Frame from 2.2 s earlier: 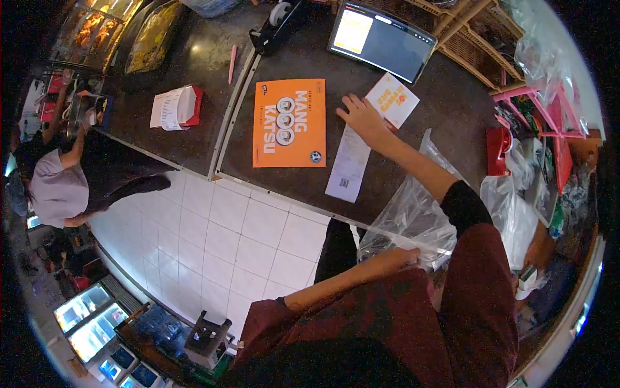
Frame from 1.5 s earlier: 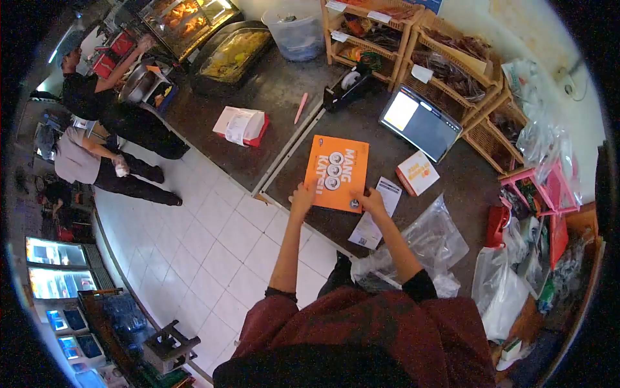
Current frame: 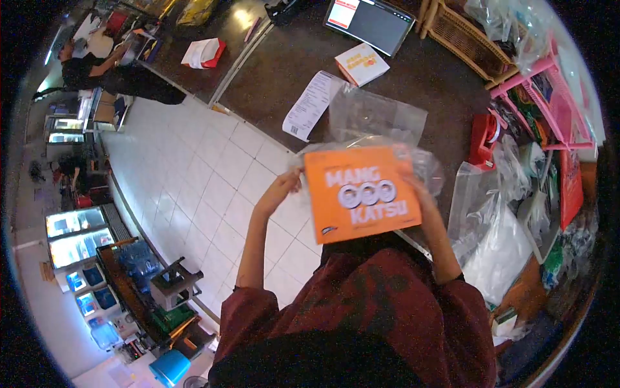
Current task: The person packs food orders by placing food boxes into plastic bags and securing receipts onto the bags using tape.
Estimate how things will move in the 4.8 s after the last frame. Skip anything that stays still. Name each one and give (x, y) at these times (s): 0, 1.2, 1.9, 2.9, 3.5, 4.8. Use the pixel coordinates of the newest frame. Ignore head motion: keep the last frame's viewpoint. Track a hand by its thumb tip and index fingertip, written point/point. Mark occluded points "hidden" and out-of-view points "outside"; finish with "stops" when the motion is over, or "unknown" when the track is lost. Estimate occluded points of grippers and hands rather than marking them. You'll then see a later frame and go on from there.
orange Mang Katsu box: (363, 192) (413, 181) (391, 180) stops
small white and yellow box: (362, 64) (362, 64) (362, 64) (362, 64) (433, 105) (392, 180)
large clear plastic bag: (373, 136) (406, 213) (400, 202) (383, 189) (368, 169) (390, 178)
left hand: (299, 169)/(307, 165) (392, 209)/(403, 210) (414, 255)/(419, 240) (322, 222)/(308, 198) (288, 155)/(306, 141) (398, 202)/(413, 187)
right hand: (402, 176)/(392, 173) (460, 196)/(449, 189) (432, 245)/(442, 237) (392, 50)/(392, 35) (448, 99)/(437, 88) (422, 231)/(418, 218)

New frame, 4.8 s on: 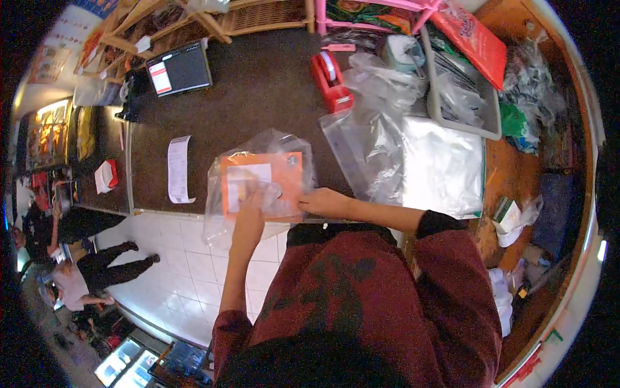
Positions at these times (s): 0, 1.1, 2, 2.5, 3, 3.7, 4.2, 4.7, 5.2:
large clear plastic bag: (258, 186) (263, 192) (250, 182) (258, 175) (262, 179) (265, 189) (236, 206) (141, 234) (252, 188)
bunch of thin plastic gloves: hidden hidden hidden hidden (479, 56) (462, 100) stops
left hand: (258, 209)/(263, 187) (124, 234)/(136, 227) (138, 218)/(143, 218) (160, 200)/(139, 189) (138, 194)/(145, 189) (137, 223)/(136, 213) (170, 256)/(174, 237) (120, 251)/(89, 234) (256, 202)/(255, 179)
right hand: (312, 212)/(299, 203) (535, 68)/(535, 57) (456, 72)/(459, 65) (457, 70)/(456, 66) (500, 61)/(500, 56) (501, 89)/(504, 90) (281, 240)/(288, 235) (286, 276)/(274, 253) (260, 212)/(266, 181)

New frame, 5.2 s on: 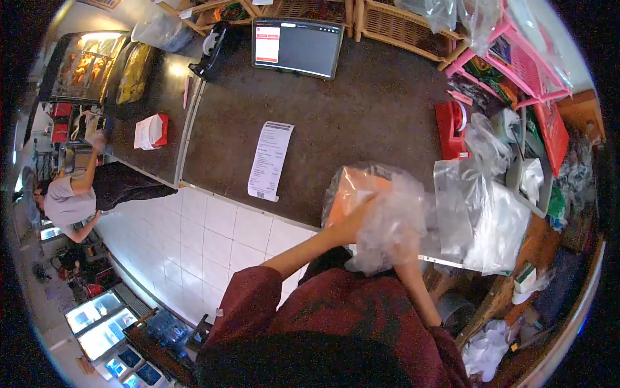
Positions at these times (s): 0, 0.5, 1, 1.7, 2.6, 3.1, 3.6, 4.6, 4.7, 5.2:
orange Mang Katsu box: (363, 202) (363, 202) (361, 235) (399, 170) (383, 198) stops
small white and yellow box: (371, 223) (369, 231) (366, 240) (426, 176) hidden hidden hidden hidden hidden hidden
large clear plastic bag: (378, 215) (382, 236) (361, 249) (414, 197) (395, 204) (398, 206) (405, 207) (400, 187) (399, 187) (382, 188)
left hand: (380, 231)/(385, 208) (381, 262)/(398, 259) (347, 267)/(356, 242) (358, 191)/(379, 195) (377, 193)/(375, 182) (381, 209)/(384, 193) (387, 205)/(391, 190) (389, 200)/(372, 189) (384, 198)/(373, 189) (362, 194)/(364, 183)
right hand: (380, 242)/(396, 213) (379, 222)/(382, 211) (363, 251)/(363, 235) (433, 208)/(442, 197) (393, 201)/(399, 172) (510, 129)/(513, 130) (533, 132)/(533, 132) (389, 212)/(396, 200) (389, 213)/(397, 201) (403, 203)/(405, 200)

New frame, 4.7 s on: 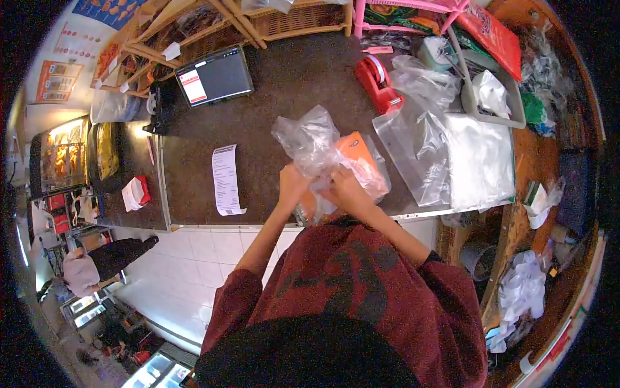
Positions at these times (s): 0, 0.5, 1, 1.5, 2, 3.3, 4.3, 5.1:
long printed receipt: (227, 180) (227, 180) (227, 180) (227, 180) (227, 180) (391, 156) (360, 187) (359, 180)
large clear plastic bag: (325, 158) (319, 166) (325, 173) (330, 176) (326, 167) (305, 170) stops
left hand: (320, 173)/(309, 170) (314, 178)/(312, 168) (327, 183)/(322, 167) (322, 182)/(322, 168) (321, 182)/(319, 166) (380, 146)/(371, 117) (349, 173)/(345, 160) (347, 168)/(341, 143)
right hand: (325, 185)/(326, 172) (336, 171)/(337, 167) (341, 176)/(338, 172) (343, 181)/(339, 176) (343, 175)/(339, 170) (410, 180)/(427, 129) (378, 200)/(383, 176) (388, 199)/(396, 179)

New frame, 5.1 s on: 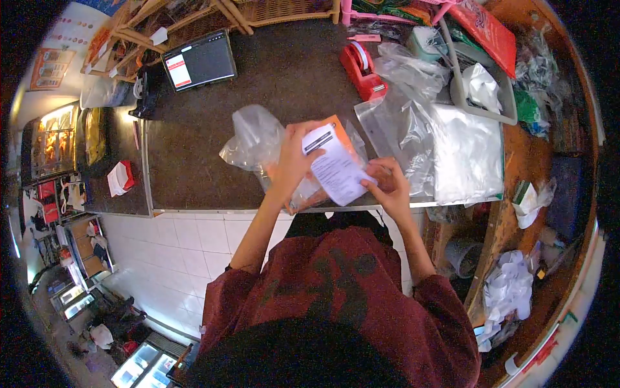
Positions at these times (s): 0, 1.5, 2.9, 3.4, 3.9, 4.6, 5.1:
orange Mang Katsu box: (315, 163) (315, 163) (314, 162) (398, 112) hidden hidden hidden
long printed receipt: (334, 165) (317, 163) (328, 176) (463, 161) hidden hidden hidden
large clear plastic bag: (276, 155) (276, 155) (287, 158) (440, 158) hidden hidden hidden
left hand: (322, 152)/(316, 126) (373, 91)/(379, 91) (285, 189)/(261, 179) (472, 180)/(475, 132) (580, 217)/(594, 195) (440, 194)/(437, 180) (407, 194)/(392, 183)
right hand: (364, 185)/(372, 164) (394, 95)/(396, 102) (368, 143)/(376, 133) (465, 192)/(451, 177) unknown

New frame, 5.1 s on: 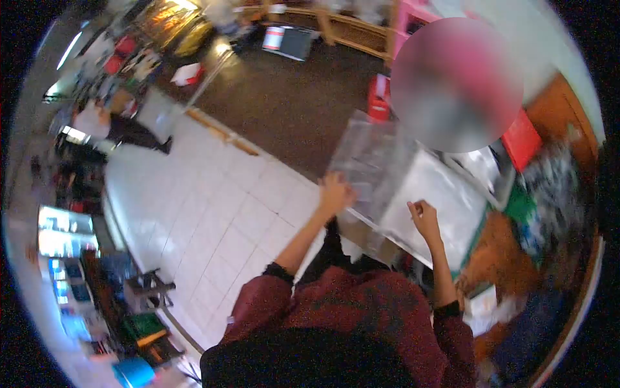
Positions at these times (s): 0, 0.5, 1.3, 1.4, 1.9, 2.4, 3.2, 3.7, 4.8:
small clear plastic bag: (363, 160) (325, 167) (170, 177) (157, 168) (145, 126) (152, 83) (160, 88) (147, 97) (170, 150)
curled printed receipt: (186, 74) (186, 74) (186, 74) (186, 74) (186, 74) (186, 74) (186, 74) (186, 72) (235, 87)
left hand: (354, 198)/(348, 182) (304, 197)/(300, 186) (150, 176)/(160, 179) (147, 166)/(151, 166) (144, 125)/(145, 127) (144, 90)/(145, 92) (156, 102)/(157, 95) (142, 107)/(141, 106) (163, 161)/(164, 159)
right hand: (406, 208)/(413, 206) (325, 159)/(322, 166) (168, 168)/(170, 168) (157, 157)/(161, 157) (145, 126)/(151, 126) (145, 87)/(146, 88) (163, 70)/(165, 72) (181, 67)/(185, 62) (230, 84)/(233, 73)

